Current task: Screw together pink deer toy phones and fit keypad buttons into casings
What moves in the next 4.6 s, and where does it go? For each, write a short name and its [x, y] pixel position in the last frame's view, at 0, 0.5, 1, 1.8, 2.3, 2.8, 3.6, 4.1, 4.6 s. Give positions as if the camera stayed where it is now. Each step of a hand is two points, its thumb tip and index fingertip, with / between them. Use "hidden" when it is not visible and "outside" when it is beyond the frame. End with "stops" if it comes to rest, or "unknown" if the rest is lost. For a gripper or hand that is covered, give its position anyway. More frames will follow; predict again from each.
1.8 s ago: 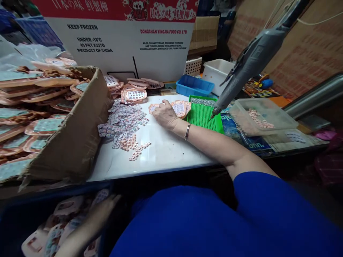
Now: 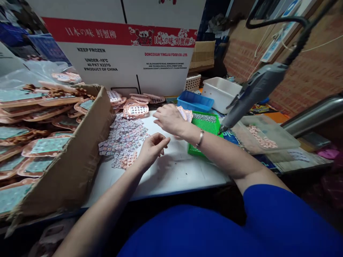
stack of pink phone casings: hidden hidden [119, 131] [123, 131] [126, 131] [126, 130] [128, 126] stops
left hand: [171, 138]/[165, 145] [138, 122]/[136, 128] [125, 124]/[124, 125] [125, 122]/[125, 125] [113, 116]/[128, 120] [117, 119]/[126, 120] [117, 123]/[124, 116] [111, 119]/[125, 115] [107, 119]/[122, 113]
right hand: [154, 120]/[155, 118] [137, 111]/[141, 111] [128, 108]/[130, 112] [147, 98]/[149, 100] [141, 116]/[144, 118] [158, 125]/[157, 127] [140, 97]/[141, 99] [144, 99]/[142, 99] [139, 98]/[136, 98]

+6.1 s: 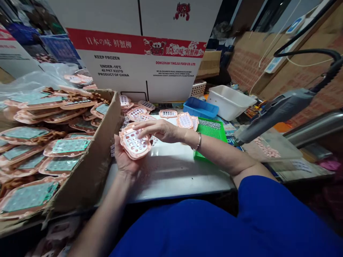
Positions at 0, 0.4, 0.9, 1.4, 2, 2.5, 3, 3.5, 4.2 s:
stack of pink phone casings: [136, 141] [137, 157] [132, 162] [135, 171] [150, 179] [147, 181] [130, 194] [126, 198] [140, 185]
lilac keypad button sheet: hidden hidden hidden [176, 163] [160, 180] [151, 187] [132, 195] [127, 198] [145, 186]
left hand: [112, 132]/[130, 123] [116, 150]/[136, 138] [110, 157]/[129, 143] [115, 164]/[132, 150] [135, 174]/[143, 158] [137, 178]/[142, 163] [110, 192]/[124, 170] [106, 195]/[119, 172] [129, 179]/[136, 165]
right hand: [147, 129]/[137, 136] [148, 126]/[149, 121] [162, 131]/[152, 127] [181, 166]/[171, 161] [169, 182]/[163, 175] [156, 195]/[156, 191] [161, 157]/[157, 157] [156, 166]/[155, 167] [151, 200]/[156, 201]

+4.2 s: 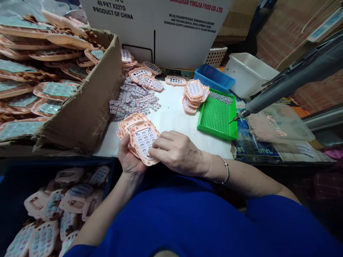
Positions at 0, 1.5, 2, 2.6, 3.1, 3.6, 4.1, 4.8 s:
stack of pink phone casings: [140, 138] [152, 114] [148, 112] [147, 109] [151, 110] [156, 111] [140, 98] [118, 113]
pink phone front casing: hidden [162, 130] [160, 124] [153, 118] [162, 120] [165, 122] [166, 123] [166, 127]
lilac keypad button sheet: [146, 141] hidden [158, 122] [152, 116] [162, 119] [165, 122] [165, 122] [165, 126]
left hand: [129, 129]/[137, 120] [159, 118]/[161, 115] [155, 110]/[158, 97] [145, 106]/[151, 92] [157, 107]/[164, 95] [160, 114]/[165, 106] [150, 107]/[145, 107] [137, 123]/[125, 121]
right hand: [151, 152]/[155, 155] [162, 137]/[164, 134] [152, 103]/[150, 105] [161, 146]/[159, 147] [178, 135]/[172, 130] [172, 135]/[171, 135] [166, 136]/[166, 134] [180, 139]/[175, 138]

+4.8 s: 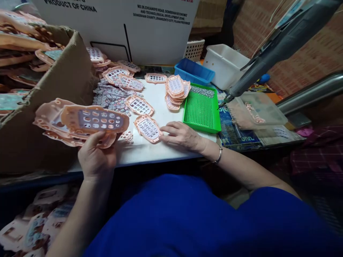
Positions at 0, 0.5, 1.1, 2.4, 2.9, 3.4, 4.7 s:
stack of pink phone casings: [83, 123] [84, 132] [79, 142] [85, 146] [102, 145] [118, 148] [92, 165]
pink phone front casing: [148, 128] [148, 135] [148, 136] [161, 127] [158, 119] stops
lilac keypad button sheet: [147, 128] [146, 135] [147, 135] [160, 126] [162, 119] stops
left hand: [109, 130]/[95, 130] [111, 141]/[98, 134] [108, 148]/[93, 143] [109, 151]/[92, 139] [121, 150]/[110, 139] [99, 150]/[112, 132] [73, 177]/[85, 146]
right hand: [165, 139]/[160, 138] [166, 139]/[162, 138] [171, 143]/[168, 143] [166, 136]/[168, 138] [126, 155]/[120, 133] [128, 141]/[122, 128] [127, 121]/[123, 124]

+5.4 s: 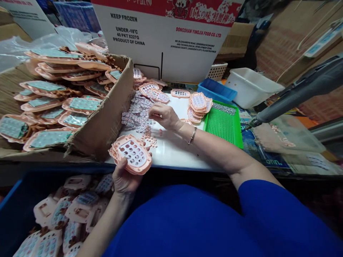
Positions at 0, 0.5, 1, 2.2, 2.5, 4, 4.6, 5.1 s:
stack of pink phone casings: [131, 154] [141, 152] [159, 155] [141, 154] [143, 152] [164, 148] [151, 151] [144, 150]
pink phone front casing: hidden hidden hidden hidden hidden [184, 149] [197, 128] [192, 124]
lilac keypad button sheet: [151, 122] [168, 138] [165, 152] [145, 154] [147, 151] [171, 146] [191, 127] [190, 126]
left hand: [126, 156]/[127, 138] [139, 154]/[138, 136] [158, 155]/[158, 140] [136, 156]/[138, 137] [141, 154]/[141, 134] [161, 141]/[163, 133] [146, 143]/[151, 135] [141, 144]/[145, 136]
right hand: [149, 115]/[149, 120] [178, 140]/[171, 145] [172, 170]/[164, 167] [156, 131]/[158, 130] unknown

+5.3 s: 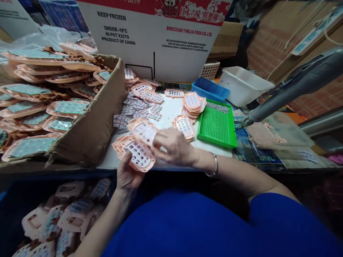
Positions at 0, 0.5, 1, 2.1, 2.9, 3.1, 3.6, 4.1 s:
stack of pink phone casings: [136, 153] [126, 160] [126, 160] [138, 154] [123, 156] [135, 154] [136, 157] [120, 165]
lilac keypad button sheet: hidden hidden [147, 126] [147, 133] [171, 150] [151, 134] [140, 154] [122, 163]
left hand: [130, 150]/[133, 138] [111, 164]/[119, 141] [110, 162]/[121, 142] [128, 152]/[133, 135] [112, 157]/[117, 135] [125, 156]/[128, 135] [132, 163]/[135, 140] [108, 171]/[115, 144]
right hand: [150, 146]/[155, 146] [140, 133]/[140, 135] [154, 126]/[154, 128] [155, 130]/[152, 128] [165, 143]/[169, 143] [158, 132]/[154, 132] [148, 166]/[139, 161] [154, 138]/[149, 139]

